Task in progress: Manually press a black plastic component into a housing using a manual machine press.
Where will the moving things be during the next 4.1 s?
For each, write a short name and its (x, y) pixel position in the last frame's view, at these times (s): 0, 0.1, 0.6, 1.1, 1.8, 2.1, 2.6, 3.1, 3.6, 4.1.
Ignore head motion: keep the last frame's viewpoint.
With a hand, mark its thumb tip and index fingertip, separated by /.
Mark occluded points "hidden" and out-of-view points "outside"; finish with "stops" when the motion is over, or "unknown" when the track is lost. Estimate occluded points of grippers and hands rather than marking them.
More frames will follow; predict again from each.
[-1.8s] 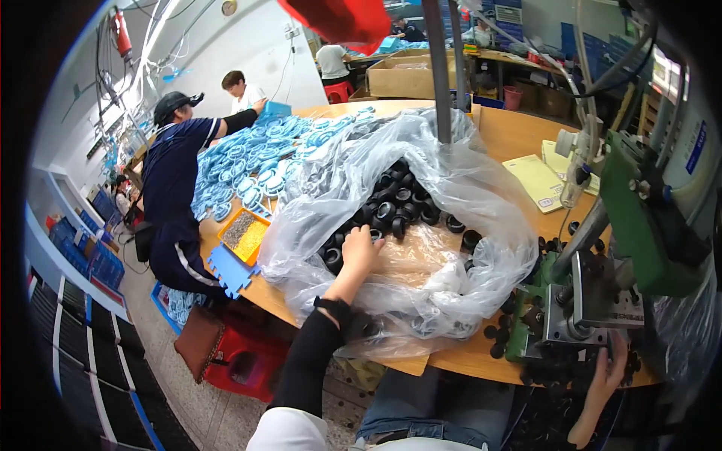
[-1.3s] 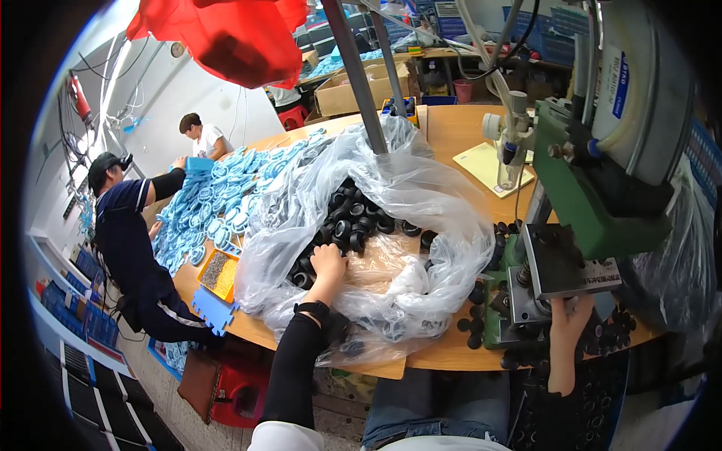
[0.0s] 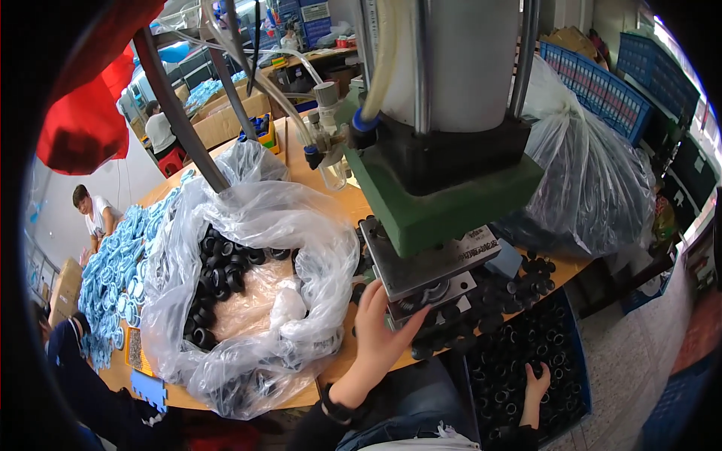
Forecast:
black plastic wheel-shaped part: (537, 370) (534, 371) (528, 341) (523, 329) hidden hidden hidden hidden hidden hidden
black plastic wheel-shaped part: (399, 307) (369, 318) (413, 303) (425, 292) (432, 288) (434, 287) (438, 284) (514, 322) (539, 369) hidden
black plastic wheel-shaped part: hidden hidden hidden hidden hidden hidden (259, 281) (384, 285) (427, 297) (428, 290)
left hand: (422, 311)/(408, 284) (393, 328)/(368, 298) (436, 300)/(425, 279) (446, 284)/(430, 270) (297, 336)/(283, 323) (231, 305)/(220, 296) (257, 276)/(256, 265) (399, 302)/(379, 265) (449, 293)/(435, 279) (448, 289)/(431, 275)
right hand: (529, 365)/(543, 362) (524, 368)/(541, 363) (519, 342)/(539, 328) (520, 326)/(529, 317) (505, 261)/(506, 251) (500, 269)/(505, 252) (439, 269)/(452, 251) (500, 325)/(522, 305) (530, 368)/(548, 359) (497, 263)/(509, 243)

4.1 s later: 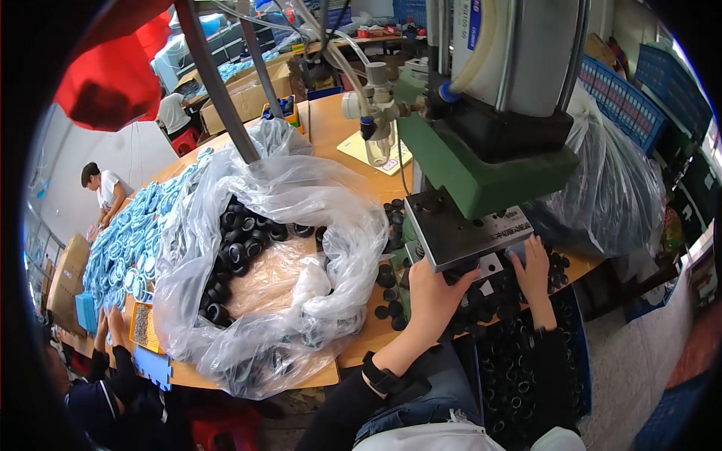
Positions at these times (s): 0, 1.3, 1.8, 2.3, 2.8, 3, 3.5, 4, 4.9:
black plastic wheel-shaped part: (458, 272) (472, 270) (533, 299) (555, 353) (542, 360) hidden hidden hidden hidden
black plastic wheel-shaped part: hidden (322, 241) (318, 245) (405, 277) (443, 277) (447, 273) (468, 264) (480, 270) (550, 345)
black plastic wheel-shaped part: (302, 229) (302, 229) (302, 229) (302, 229) (302, 229) (302, 229) (302, 229) (296, 231) (426, 278)
left hand: (477, 271)/(462, 256) (332, 251)/(322, 232) (320, 249)/(317, 241) (426, 289)/(417, 256) (475, 269)/(459, 254) (473, 278)/(455, 255) (322, 262)/(320, 257) (309, 235)/(296, 229) (456, 282)/(440, 260)
right hand: (516, 255)/(528, 237) (455, 269)/(470, 251) (523, 309)/(545, 285) (546, 351)/(562, 341) (533, 359)/(552, 348) (534, 316)/(556, 297) (509, 256)/(515, 244) (465, 273)/(481, 249) (541, 345)/(556, 334)

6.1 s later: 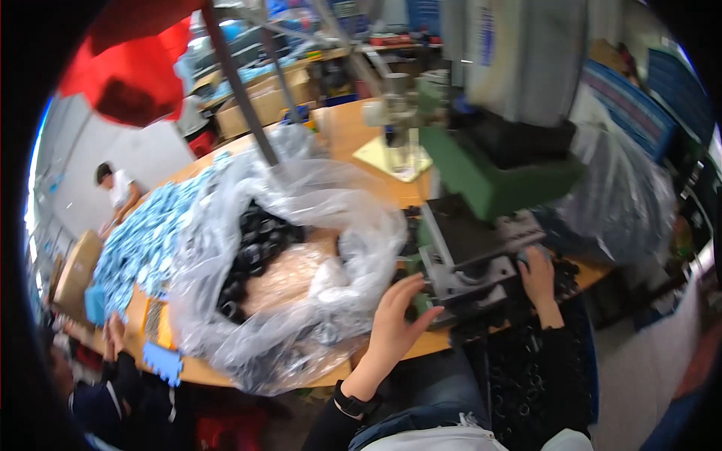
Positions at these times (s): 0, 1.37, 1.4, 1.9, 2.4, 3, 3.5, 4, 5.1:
black plastic wheel-shaped part: (474, 271) (498, 275) (508, 276) (557, 348) hidden hidden hidden hidden hidden
black plastic wheel-shaped part: hidden (400, 284) (415, 283) (475, 277) (471, 273) (480, 273) (487, 273) (494, 279) (555, 294)
black plastic wheel-shaped part: hidden hidden hidden hidden hidden hidden (257, 250) (354, 274) (477, 281)
left hand: (436, 309)/(422, 285) (381, 282)/(401, 273) (394, 283)/(411, 272) (494, 274)/(482, 256) (484, 282)/(470, 256) (280, 265)/(262, 246) (262, 259)/(261, 244) (375, 288)/(361, 252) (495, 273)/(484, 256)
right hand: (525, 264)/(532, 248) (487, 279)/(505, 256) (493, 282)/(511, 257) (546, 349)/(562, 337) (532, 279)/(551, 259) (526, 275)/(538, 252) (480, 268)/(491, 249) (482, 289)/(502, 263) (547, 297)/(565, 283)

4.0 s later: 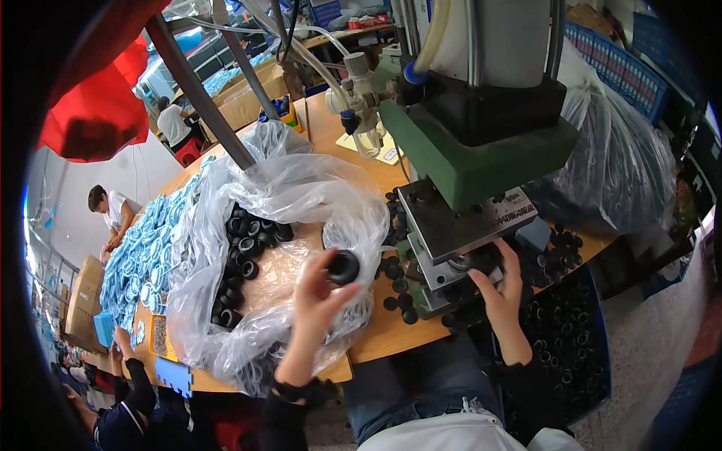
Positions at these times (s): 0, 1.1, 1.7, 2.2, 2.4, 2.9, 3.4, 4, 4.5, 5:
black plastic wheel-shaped part: (485, 260) (555, 268) hidden hidden hidden hidden hidden hidden hidden hidden
black plastic wheel-shaped part: (342, 267) (471, 260) (497, 242) (482, 253) (481, 254) (551, 294) hidden hidden hidden hidden
black plastic wheel-shaped part: hidden hidden hidden (253, 265) (269, 262) (453, 263) (467, 259) (474, 255) (481, 252) (486, 260)
black plastic wheel-shaped part: hidden hidden hidden hidden hidden hidden hidden hidden (268, 236) (397, 263)
left hand: (356, 284)/(337, 249) (484, 256)/(469, 238) (380, 287)/(361, 273) (261, 269)/(253, 265) (284, 268)/(266, 256) (469, 265)/(450, 238) (479, 277)/(460, 245) (281, 253)/(265, 245) (278, 241)/(257, 231) (404, 286)/(387, 249)
right hand: (473, 273)/(492, 243) (547, 272)/(564, 255) (529, 239)/(534, 230) (459, 249)/(476, 231) (465, 252)/(482, 234) (539, 298)/(559, 280) (547, 283)/(569, 262) (521, 251)/(528, 231) (470, 253)/(480, 222) (474, 267)/(498, 239)

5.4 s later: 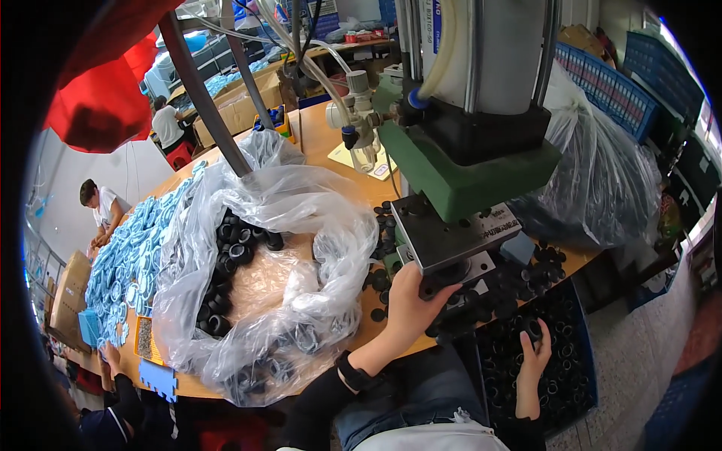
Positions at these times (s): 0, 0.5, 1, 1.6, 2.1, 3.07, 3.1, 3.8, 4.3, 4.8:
black plastic wheel-shaped part: (532, 330) (543, 345) hidden hidden hidden hidden hidden hidden hidden hidden
black plastic wheel-shaped part: (440, 280) (446, 277) (447, 268) (463, 265) (476, 262) (547, 343) (546, 344) hidden hidden hidden
black plastic wheel-shaped part: hidden hidden hidden hidden (245, 245) (437, 282) (438, 282) (446, 268) (457, 267) (468, 266)
left hand: (454, 286)/(439, 265) (467, 275)/(449, 263) (462, 279)/(440, 253) (254, 255)/(240, 244) (258, 248)/(242, 234) (454, 281)/(443, 263) (456, 279)/(445, 261) (450, 297)/(421, 247) (280, 245)/(257, 231) (262, 250)/(257, 242)
right hand: (523, 333)/(538, 319) (533, 345)/(547, 334) (513, 260)/(524, 239) (505, 276)/(510, 252) (457, 258)/(467, 240) (542, 342)/(556, 334) (540, 344)/(554, 335) (494, 250)/(505, 236) (511, 263)/(517, 245) (451, 257)/(464, 236)

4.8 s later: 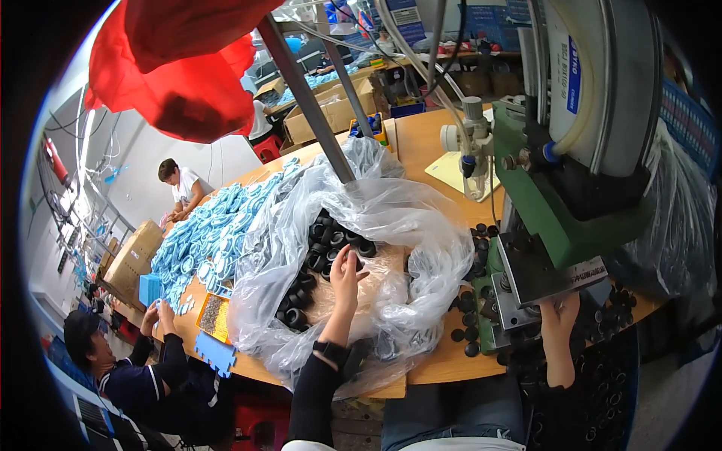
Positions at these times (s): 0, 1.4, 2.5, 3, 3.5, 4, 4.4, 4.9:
black plastic wheel-shaped part: (553, 301) (608, 373) hidden hidden hidden hidden hidden hidden
black plastic wheel-shaped part: (353, 264) (526, 301) hidden (539, 295) (582, 357) hidden hidden hidden
black plastic wheel-shaped part: hidden hidden hidden hidden (306, 264) (474, 293) (513, 307) (529, 304)
left hand: (355, 254)/(351, 245) (546, 299)/(532, 280) (367, 311)/(363, 305) (334, 272)/(328, 267) (315, 271)/(307, 258) (478, 309)/(473, 285) (521, 317)/(518, 296) (550, 297)/(540, 283)
right hand: (538, 289)/(553, 271) (605, 370)/(616, 369) (592, 305)/(601, 289) (522, 288)/(535, 284) (573, 356)/(590, 349) (545, 397)/(567, 392) (564, 384)/(580, 373) (570, 368)/(581, 358)

